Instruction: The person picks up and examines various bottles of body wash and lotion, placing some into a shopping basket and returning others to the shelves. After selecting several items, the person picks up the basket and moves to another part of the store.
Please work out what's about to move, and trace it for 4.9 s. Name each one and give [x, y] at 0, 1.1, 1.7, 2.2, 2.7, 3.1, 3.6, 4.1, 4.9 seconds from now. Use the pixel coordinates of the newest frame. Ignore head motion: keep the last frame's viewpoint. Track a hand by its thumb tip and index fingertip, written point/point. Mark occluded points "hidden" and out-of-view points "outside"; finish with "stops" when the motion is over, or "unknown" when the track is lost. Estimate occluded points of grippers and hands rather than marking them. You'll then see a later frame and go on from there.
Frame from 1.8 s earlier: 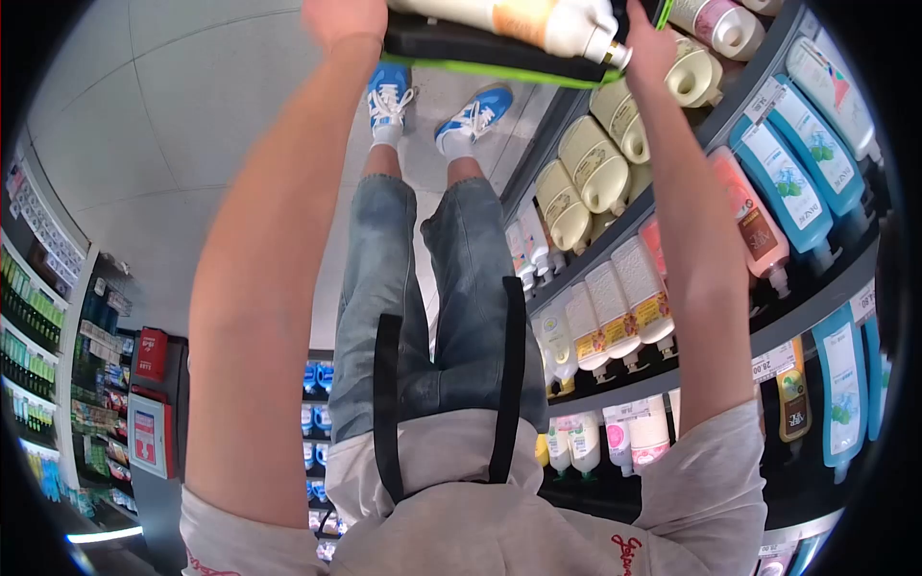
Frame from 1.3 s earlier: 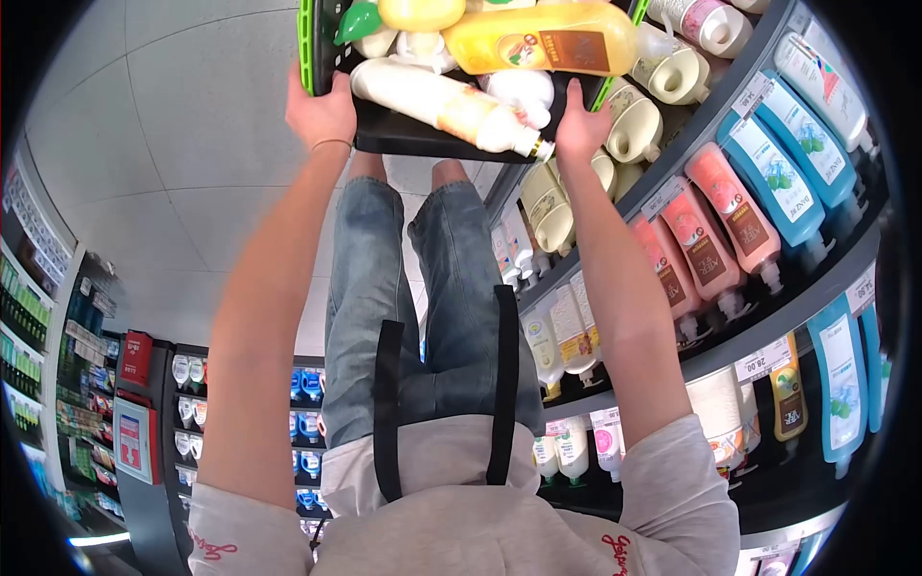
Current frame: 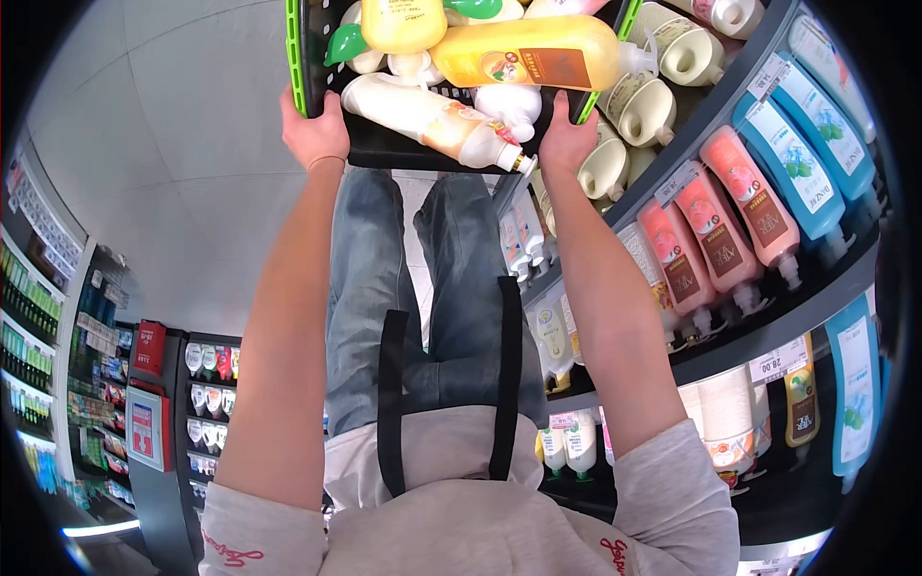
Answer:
black shopping basket with green rim: [454, 79] [467, 27] [431, 51] [460, 87] [372, 186] [378, 193] [370, 198] [281, 154] hidden
left hand: [330, 93]/[301, 84] [330, 91]/[304, 88] [331, 92]/[301, 82] [332, 92]/[309, 90] [333, 95]/[304, 86] [331, 95]/[307, 87] [336, 94]/[309, 89] [336, 93]/[307, 83] [310, 207]/[281, 184]

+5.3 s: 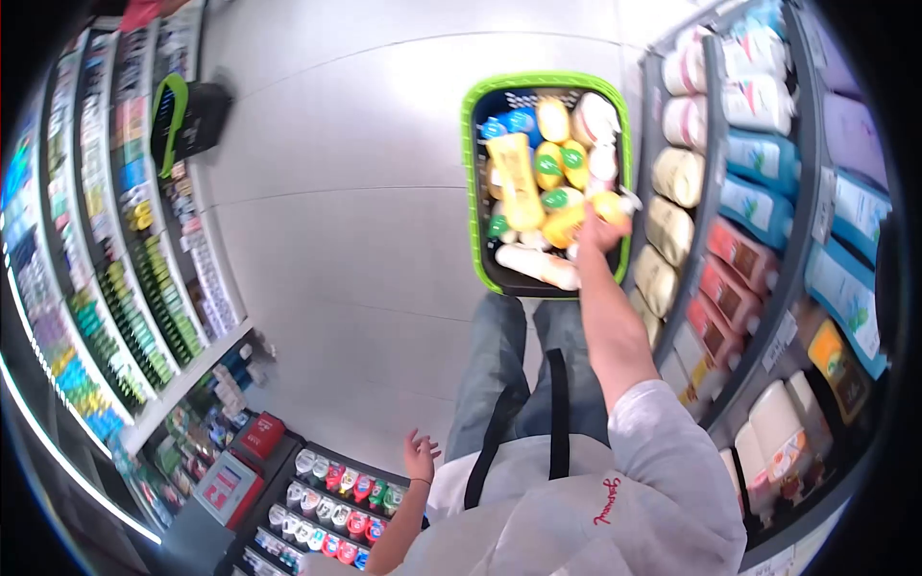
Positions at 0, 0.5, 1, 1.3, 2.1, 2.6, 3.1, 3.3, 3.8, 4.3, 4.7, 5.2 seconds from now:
yellow body wash pump bottle with brown label: [585, 219] [618, 266] [409, 460] [437, 501] outside outside outside outside outside outside [541, 560] outside
left hand: [425, 439]/[415, 429] [377, 363]/[365, 337] [373, 474]/[428, 407] [415, 544]/[467, 458] outside outside/[519, 563] outside outside/[585, 550] outside/[559, 537] outside/[541, 567] outside/[538, 566] outside/[546, 558]
right hand: [586, 203]/[619, 216] [606, 274]/[672, 272] [381, 533]/[462, 489] outside/[501, 517] unknown

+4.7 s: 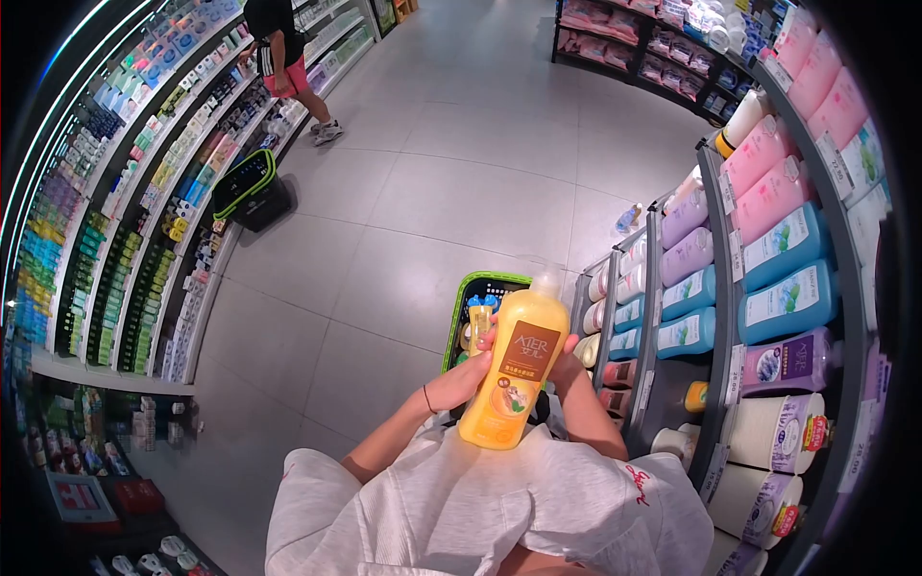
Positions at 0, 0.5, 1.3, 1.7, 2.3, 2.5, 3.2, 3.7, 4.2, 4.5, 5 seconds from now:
yellow body wash pump bottle with brown label: [517, 366] [517, 364] [515, 361] [513, 361] [452, 350] [441, 344] [465, 339] [535, 353] [559, 352] [603, 357] [655, 384]
left hand: [488, 348]/[517, 364] [492, 355]/[519, 363] [495, 361]/[516, 359] [502, 376]/[517, 361] [439, 372]/[463, 348] [427, 367]/[450, 343] [435, 341]/[473, 330] [533, 361]/[535, 344] [553, 391]/[563, 360] [573, 380]/[583, 352] [425, 388]/[424, 382]

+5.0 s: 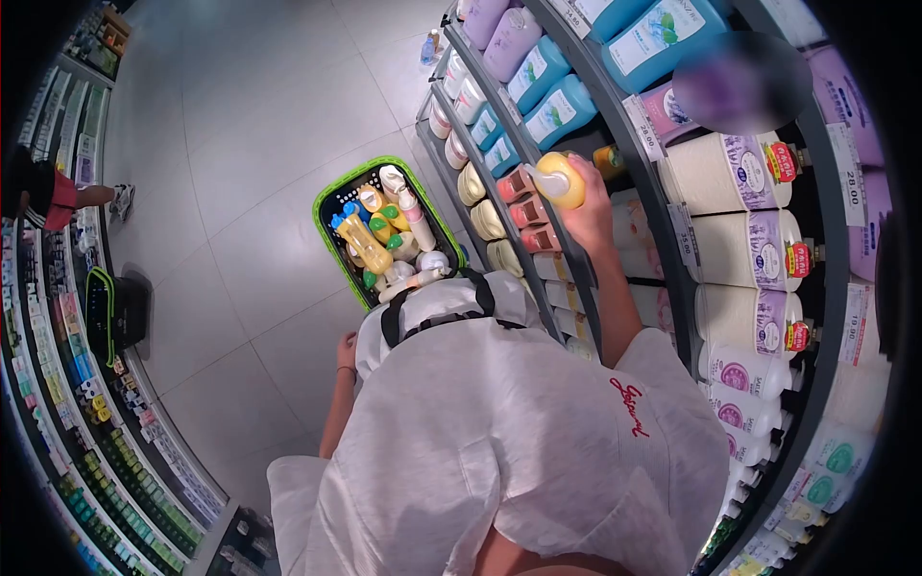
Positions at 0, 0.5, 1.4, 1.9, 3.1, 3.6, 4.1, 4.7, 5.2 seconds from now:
yellow body wash pump bottle with brown label: [560, 181] [578, 172] [587, 163] [585, 161] [580, 154] stops
yellow body wash pump bottle with brown label: [364, 243] [364, 243] [364, 243] [364, 243] [364, 243] [364, 243] [352, 240] [362, 240] [359, 295]
left hand: [358, 335]/[353, 331] [350, 349]/[354, 349] [357, 340]/[360, 340] [359, 335]/[360, 335] [361, 337]/[361, 335] [353, 372]/[354, 370] [378, 421]/[383, 419] [383, 428]/[386, 422] [325, 352]/[309, 344]
right hand: [557, 192]/[572, 159] [570, 182]/[594, 151] [583, 164]/[611, 155] [584, 157]/[616, 149] [560, 208]/[598, 193] [419, 260]/[423, 243] [362, 265]/[368, 232] [368, 257]/[374, 225] [371, 277]/[370, 301]

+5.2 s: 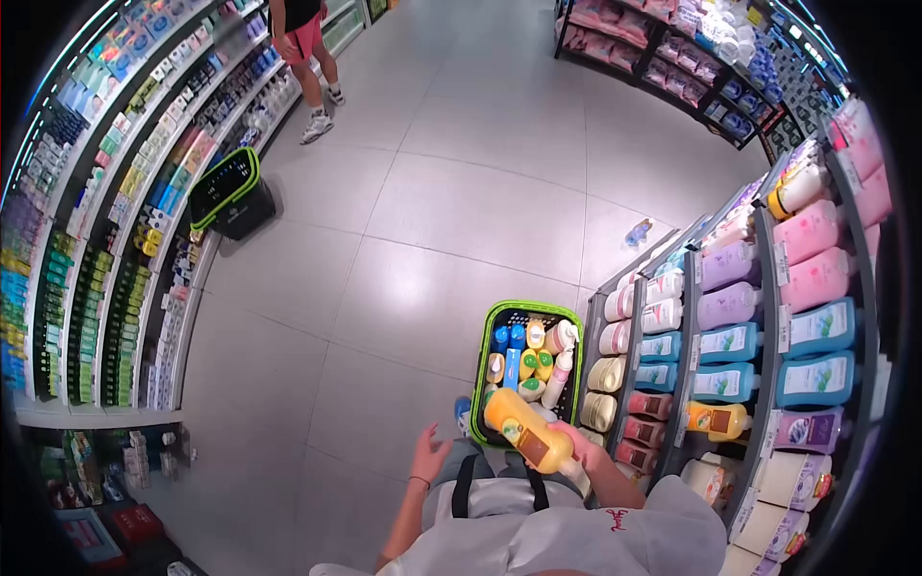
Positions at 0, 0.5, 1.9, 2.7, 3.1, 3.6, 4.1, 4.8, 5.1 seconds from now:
yellow body wash pump bottle with brown label: [527, 431] [570, 518] [633, 456] [642, 451] [627, 468] [607, 457] [581, 470] [594, 461] [596, 467]
left hand: [448, 443]/[435, 424] [550, 534]/[562, 493] [616, 524]/[620, 477] [618, 524]/[620, 507] [616, 528]/[611, 509] [628, 487]/[614, 446] [580, 482]/[610, 447] [592, 505]/[579, 461] [606, 517]/[577, 463]
right hand: [550, 426]/[526, 438] [616, 493]/[571, 503] [639, 513]/[636, 461] [698, 436]/[659, 448] [684, 447]/[637, 464] [655, 466]/[628, 438] [641, 493]/[639, 458] [613, 488]/[607, 451] [616, 496]/[602, 459]

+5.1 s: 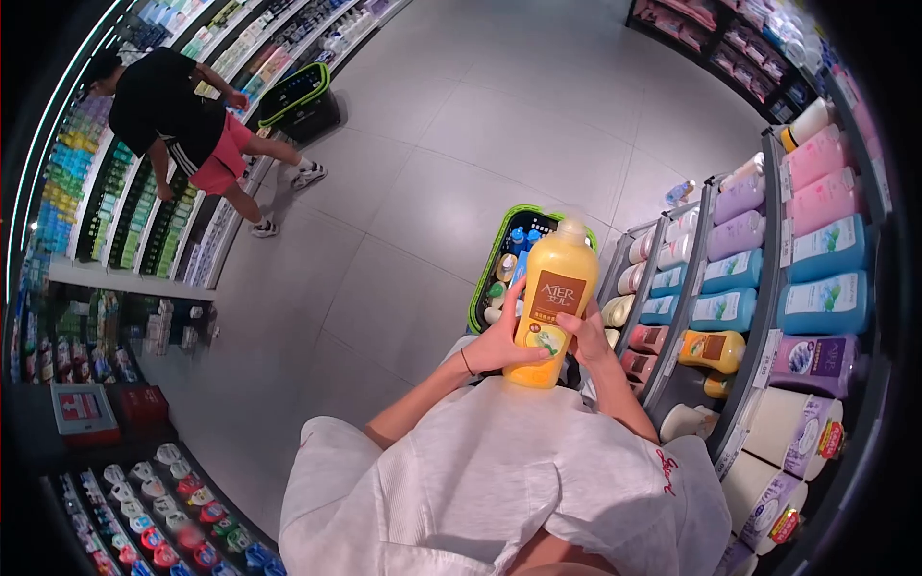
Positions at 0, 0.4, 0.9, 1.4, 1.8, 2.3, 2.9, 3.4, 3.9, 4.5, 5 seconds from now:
yellow body wash pump bottle with brown label: [552, 307] [520, 304] [550, 295] [597, 319] [595, 362] [694, 394] [701, 389] [700, 396] [695, 399] [701, 386] [700, 386]
left hand: [547, 350]/[523, 273] [527, 352]/[492, 282] [549, 347]/[521, 274] [578, 362]/[592, 322] [570, 382]/[599, 346] [513, 313]/[517, 288] [518, 329]/[523, 302] [529, 328]/[535, 304] [532, 329]/[537, 303] [530, 324]/[534, 298] [486, 301]/[484, 290]
right hand: [558, 317]/[551, 278] [527, 317]/[521, 275] [541, 313]/[545, 272] [575, 341]/[617, 296] [582, 379]/[624, 342] [675, 389]/[715, 388] [685, 392]/[720, 389] [689, 394]/[717, 401] [688, 398]/[709, 404] [701, 386]/[712, 389] [697, 390]/[718, 403]

